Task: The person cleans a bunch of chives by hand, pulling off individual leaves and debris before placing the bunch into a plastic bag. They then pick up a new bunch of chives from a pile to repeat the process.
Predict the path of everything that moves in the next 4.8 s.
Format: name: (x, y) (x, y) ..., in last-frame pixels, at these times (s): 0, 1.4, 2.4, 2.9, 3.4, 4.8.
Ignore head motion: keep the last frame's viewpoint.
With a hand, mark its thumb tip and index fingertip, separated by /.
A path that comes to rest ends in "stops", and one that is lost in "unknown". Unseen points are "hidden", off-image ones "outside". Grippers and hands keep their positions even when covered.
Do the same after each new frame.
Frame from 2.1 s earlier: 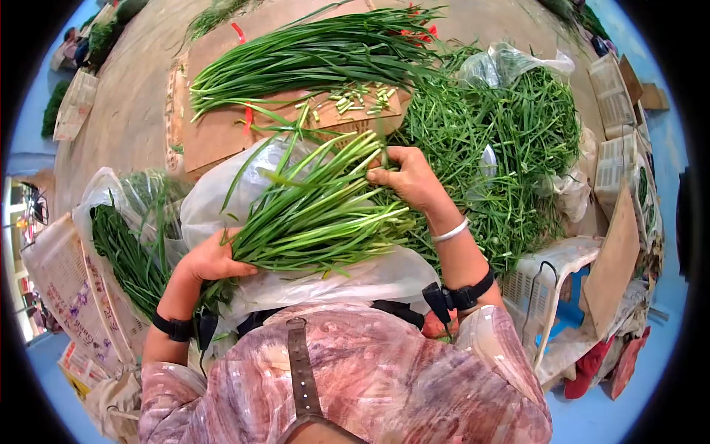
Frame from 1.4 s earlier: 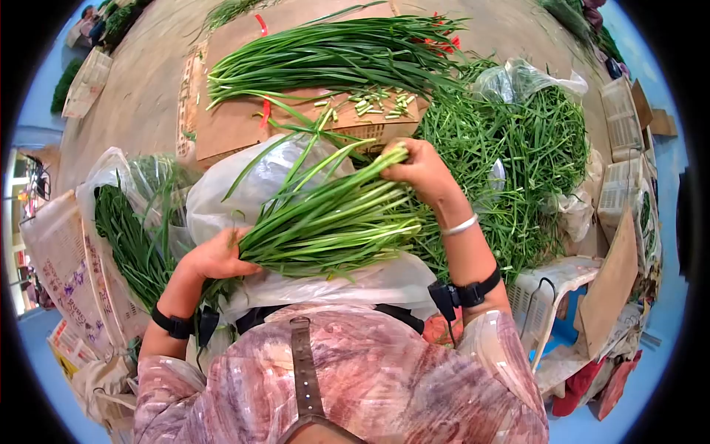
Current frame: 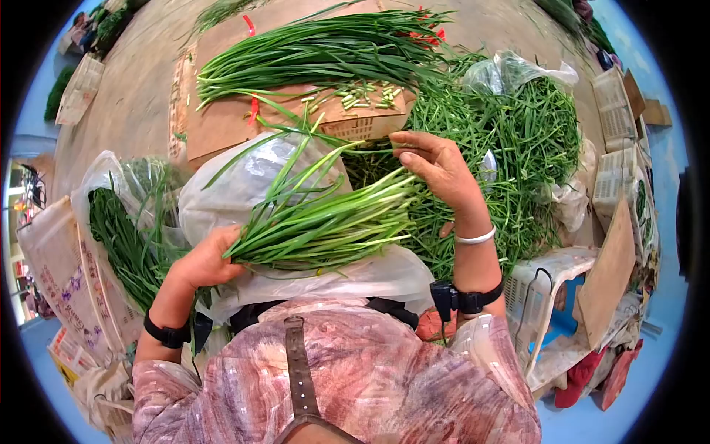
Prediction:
bunch of green chives: (311, 228) (292, 253) (299, 256) (298, 241) (280, 238) (273, 218)
left hand: (246, 262)/(265, 237) (232, 277)/(264, 235) (232, 280)/(267, 235) (252, 284)/(251, 233) (248, 314)/(258, 266) (252, 285)/(269, 265)
right hand: (403, 155)/(395, 135) (328, 145)/(319, 141) (406, 151)/(417, 132) (418, 112)/(413, 109) (355, 175)/(350, 146) (345, 152)/(355, 143)

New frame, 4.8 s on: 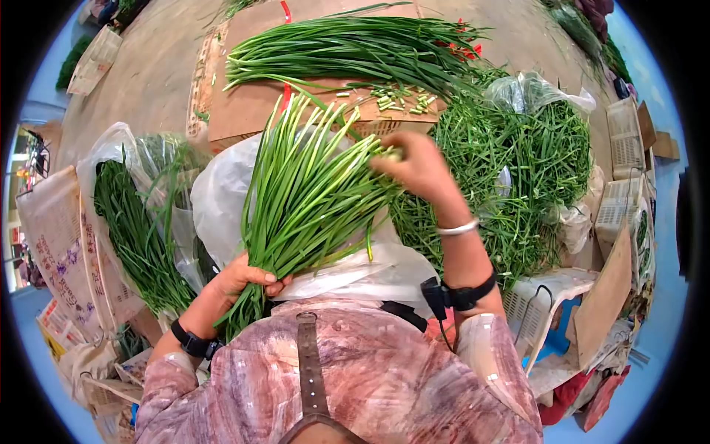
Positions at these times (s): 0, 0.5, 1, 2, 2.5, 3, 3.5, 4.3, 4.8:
bunch of green chives: (300, 211) (297, 208) (299, 211) (300, 209) (304, 206) (295, 216) (285, 229) (284, 211) (274, 211)
single long chive stalk: hidden hidden hidden (460, 168) (519, 168) (71, 185) hidden hidden hidden
left hand: (272, 278)/(289, 258) (268, 277)/(290, 250) (271, 282)/(293, 252) (275, 274)/(290, 254) (273, 278)/(288, 252) (266, 273)/(286, 255) (261, 283)/(293, 266) (251, 279)/(273, 262) (248, 275)/(268, 258)
right hand: (381, 153)/(389, 145) (462, 120)/(459, 124) (400, 134)/(397, 130) (520, 171)/(516, 173) (567, 172)/(561, 171) unknown

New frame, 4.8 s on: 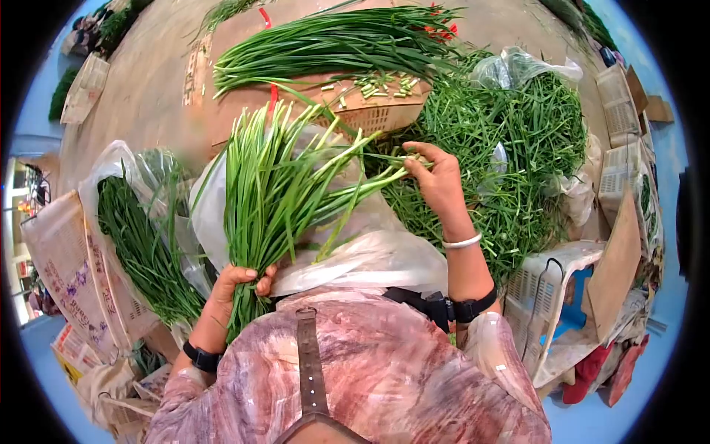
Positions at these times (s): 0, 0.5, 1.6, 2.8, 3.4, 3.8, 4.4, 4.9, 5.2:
left hand: (251, 270)/(270, 253) (255, 268)/(270, 264) (251, 270)/(272, 252) (252, 273)/(273, 252) (248, 271)/(268, 262) (247, 272)/(264, 272) (250, 276)/(272, 254) stops
right hand: (406, 157)/(404, 145) (458, 164)/(472, 147) (398, 137)/(395, 136) (334, 157)/(326, 153) (445, 181)/(455, 166) (386, 164)/(379, 163) (442, 149)/(443, 142) (336, 150)/(329, 145) (469, 133)/(469, 129)

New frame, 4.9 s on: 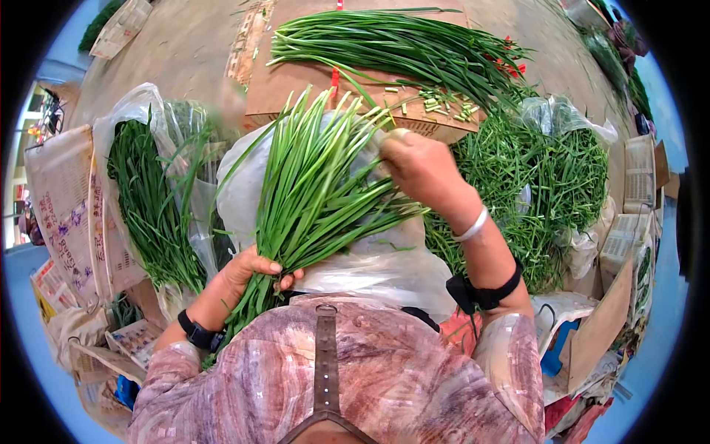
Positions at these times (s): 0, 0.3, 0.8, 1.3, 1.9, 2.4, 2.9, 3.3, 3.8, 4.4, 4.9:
left hand: (277, 267)/(301, 245) (277, 266)/(301, 246) (277, 267)/(300, 247) (280, 270)/(301, 252) (281, 278)/(302, 256) (273, 268)/(299, 248) (263, 262)/(303, 243) (269, 262)/(307, 243) (274, 264)/(305, 244) (278, 268)/(306, 246) (271, 264)/(299, 246)
right hand: (394, 158)/(389, 151) (512, 173)/(512, 169) (430, 179)/(429, 172) (512, 177)/(518, 163) (419, 149)/(414, 137) (364, 186)/(372, 179) (372, 212)/(377, 216) (384, 220)/(390, 224) (488, 228)/(488, 232) (417, 261)/(419, 256) (416, 200)/(414, 151)

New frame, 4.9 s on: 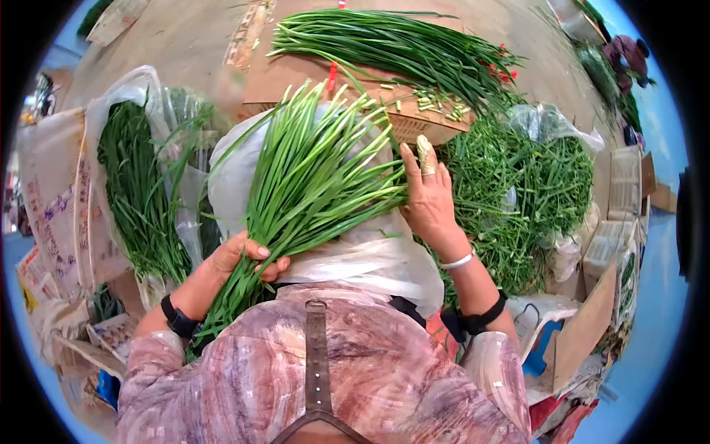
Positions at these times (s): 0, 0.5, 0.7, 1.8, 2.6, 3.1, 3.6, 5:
bunch of green chives: (302, 194) (269, 206) (253, 217) (215, 142) (287, 78) (515, 169) (542, 260) hidden
left hand: (263, 248)/(291, 233) (258, 282)/(278, 267) (247, 290)/(258, 278) (150, 176)/(178, 155) (211, 76)/(228, 61) (459, 173)/(493, 131) (491, 78)/(483, 42) unknown
right hand: (407, 193)/(408, 144) (333, 120)/(283, 103) (295, 133)/(236, 121) (322, 159)/(315, 105) (361, 159)/(356, 124) (580, 242)/(588, 224) (595, 299)/(598, 292) (468, 9)/outside

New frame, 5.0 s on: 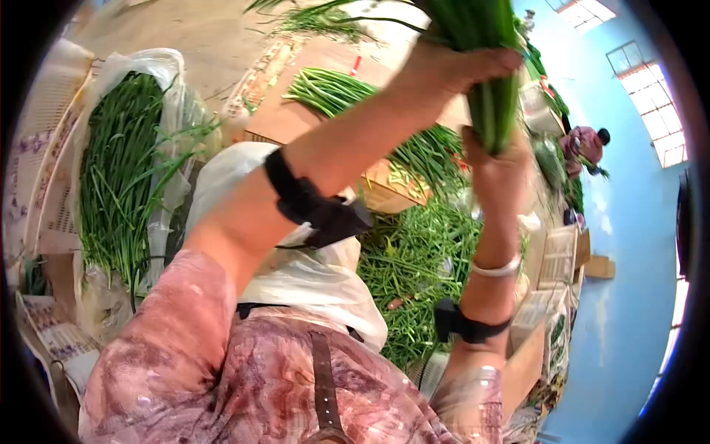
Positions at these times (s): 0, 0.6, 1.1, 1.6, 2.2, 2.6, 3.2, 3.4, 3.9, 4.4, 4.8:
bunch of green chives: (479, 44) (308, 38) (360, 13) (434, 127) (423, 176) (354, 242) (340, 231) (328, 243) (323, 241) (340, 224) (348, 217)
left hand: (511, 64)/(502, 54) (309, 86)/(310, 59) (382, 38)/(369, 24) (372, 157)/(378, 87) (355, 230)/(354, 223) (279, 273)/(282, 268) (280, 282)/(280, 285) (269, 284)/(271, 285) (274, 289)/(275, 288) (304, 275)/(303, 268) (302, 244)/(309, 257)
right hand: (467, 128)/(479, 111) (284, 116)/(289, 83) (321, 69)/(340, 50) (391, 125)/(402, 110) (414, 186)/(412, 169) (453, 280)/(453, 276) (330, 272)/(325, 253) (417, 253)/(413, 247) (361, 235)/(363, 225) (397, 252)/(398, 248) (326, 278)/(319, 266)

